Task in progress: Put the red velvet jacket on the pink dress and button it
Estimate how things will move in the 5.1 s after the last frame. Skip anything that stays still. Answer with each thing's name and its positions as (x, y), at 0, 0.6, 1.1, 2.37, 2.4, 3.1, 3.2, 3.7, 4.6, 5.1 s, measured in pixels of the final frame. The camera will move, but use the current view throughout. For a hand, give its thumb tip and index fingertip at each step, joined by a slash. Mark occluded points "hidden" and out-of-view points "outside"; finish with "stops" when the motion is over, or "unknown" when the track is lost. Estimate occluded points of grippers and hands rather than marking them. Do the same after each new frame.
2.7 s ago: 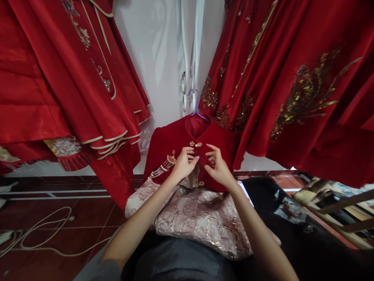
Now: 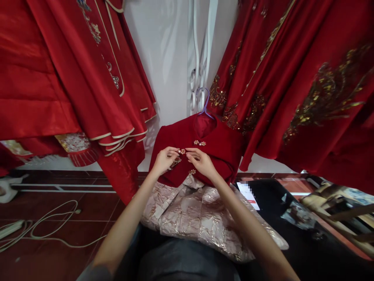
left hand: (177, 155)/(177, 153) (176, 177)/(179, 171) (180, 176)/(180, 174) (183, 179)/(185, 177) (184, 178)/(185, 178) (186, 178)/(186, 178) (185, 179)/(185, 178) (185, 178)/(185, 178) (183, 155)/(184, 154) (183, 156)/(183, 156)
right hand: (188, 156)/(186, 151) (195, 180)/(196, 174) (194, 175)/(199, 175) (188, 177)/(188, 177) (188, 177)/(188, 177) (198, 172)/(197, 169) (193, 179)/(193, 176) (189, 180)/(192, 179) (199, 183)/(200, 178) (198, 183)/(198, 178)

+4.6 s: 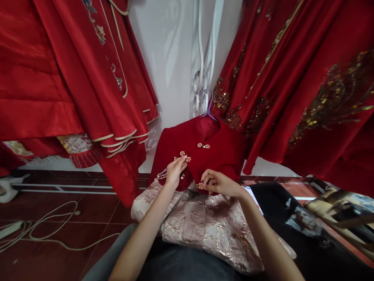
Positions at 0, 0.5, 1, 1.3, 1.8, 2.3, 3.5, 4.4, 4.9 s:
red velvet jacket: (200, 157) (201, 156) (207, 157) (207, 158) (210, 156) (213, 127) (213, 133) stops
pink brocade dress: (203, 223) (203, 223) (203, 223) (203, 223) (203, 223) (203, 223) (201, 186) (202, 195) (203, 194)
left hand: (186, 158)/(186, 157) (185, 158)/(185, 158) (203, 150)/(203, 146) (206, 148)/(204, 147) (209, 146)/(205, 145) (174, 134)/(176, 117) (169, 134)/(174, 130) (178, 155)/(176, 161) (205, 159)/(205, 161)
right hand: (202, 188)/(203, 182) (202, 187)/(201, 181) (215, 192)/(210, 188) (214, 191)/(210, 187) (203, 185)/(203, 185) (208, 135)/(218, 137) (247, 133)/(245, 138) (244, 162)/(243, 166) (258, 147)/(255, 149)

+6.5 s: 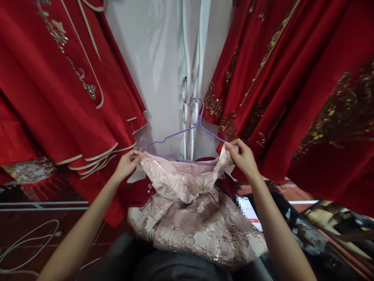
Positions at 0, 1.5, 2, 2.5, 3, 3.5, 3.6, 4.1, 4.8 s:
red velvet jacket: (206, 160) (206, 160) (206, 160) (148, 175) (181, 144) (183, 145) (187, 145) (199, 148) (195, 150)
left hand: (144, 154)/(142, 155) (146, 149)/(147, 149) (155, 141)/(158, 142) (156, 152)/(156, 154) (157, 117)/(158, 115) (158, 117)/(158, 118) (157, 118)/(158, 120) (149, 143)/(152, 138) (147, 148)/(148, 142)
right hand: (228, 144)/(229, 148) (229, 143)/(230, 147) (235, 142)/(234, 151) (224, 150)/(218, 150) (215, 157)/(214, 152) (217, 153)/(219, 151) (222, 149)/(222, 146) (256, 152)/(261, 147) (221, 155)/(224, 160)

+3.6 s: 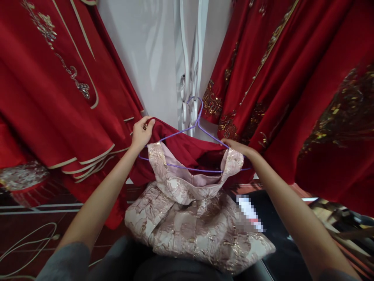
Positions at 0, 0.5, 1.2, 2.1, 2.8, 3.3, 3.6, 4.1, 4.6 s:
red velvet jacket: (187, 148) (198, 151) (195, 152) (195, 153) (196, 155) stops
left hand: (155, 119)/(156, 120) (147, 145)/(150, 140) (145, 150)/(146, 144) (149, 151)/(146, 146) (192, 167)/(187, 160) (192, 168)/(194, 165) (197, 171)/(198, 167) (199, 168)/(198, 168) (200, 168)/(201, 168)
right hand: (222, 150)/(222, 146) (258, 152)/(263, 148) (222, 156)/(224, 161) (225, 153)/(229, 164) (202, 167)/(209, 162) (202, 169)/(203, 163) (204, 167)/(203, 162) (204, 168)/(203, 158) (204, 169)/(202, 156)

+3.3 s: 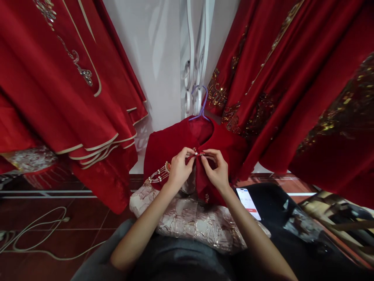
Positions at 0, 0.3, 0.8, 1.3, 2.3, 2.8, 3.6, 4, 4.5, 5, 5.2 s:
red velvet jacket: (198, 147) (197, 145) (199, 145) (198, 145) (197, 156) (196, 155) (195, 156) stops
left hand: (194, 157)/(196, 154) (198, 160)/(200, 156) (201, 158)/(199, 158) (202, 157)/(203, 158) (174, 168)/(168, 164) (173, 166)/(173, 163) (162, 168)/(163, 163) (158, 186)/(162, 185) (164, 188)/(168, 172) (164, 174)/(165, 164) (162, 182)/(164, 176)
right hand: (203, 158)/(205, 153) (206, 157)/(205, 152) (205, 157)/(205, 148) (205, 159)/(204, 146) (188, 178)/(189, 172) (180, 166)/(179, 164) (195, 167)/(193, 167) (200, 188)/(200, 180) (201, 186)/(200, 184) (202, 184)/(201, 182) (203, 180)/(202, 178)

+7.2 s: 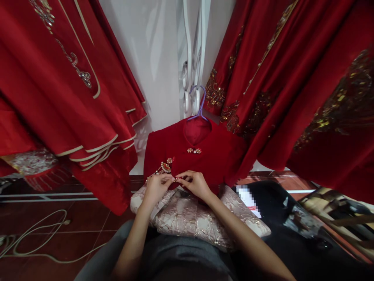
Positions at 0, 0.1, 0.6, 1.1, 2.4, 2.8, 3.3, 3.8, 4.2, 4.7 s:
red velvet jacket: (194, 158) (194, 158) (194, 158) (193, 160) (192, 170) (192, 172) (194, 171) (197, 173) (200, 172) (200, 169)
left hand: (174, 179)/(174, 178) (175, 181)/(175, 178) (174, 180)/(175, 178) (171, 180)/(173, 178) (172, 191)/(172, 192) (175, 182)/(175, 182) (175, 174)/(176, 174) (191, 155)/(193, 151) (200, 156)/(200, 155) (198, 157)/(197, 157)
right hand: (178, 180)/(176, 177) (178, 179)/(176, 176) (177, 178)/(175, 175) (176, 180)/(174, 177) (179, 200)/(177, 192) (189, 203)/(188, 196) (196, 211)/(194, 205) (202, 219)/(203, 213) (226, 221)/(223, 216) (221, 212)/(218, 202)

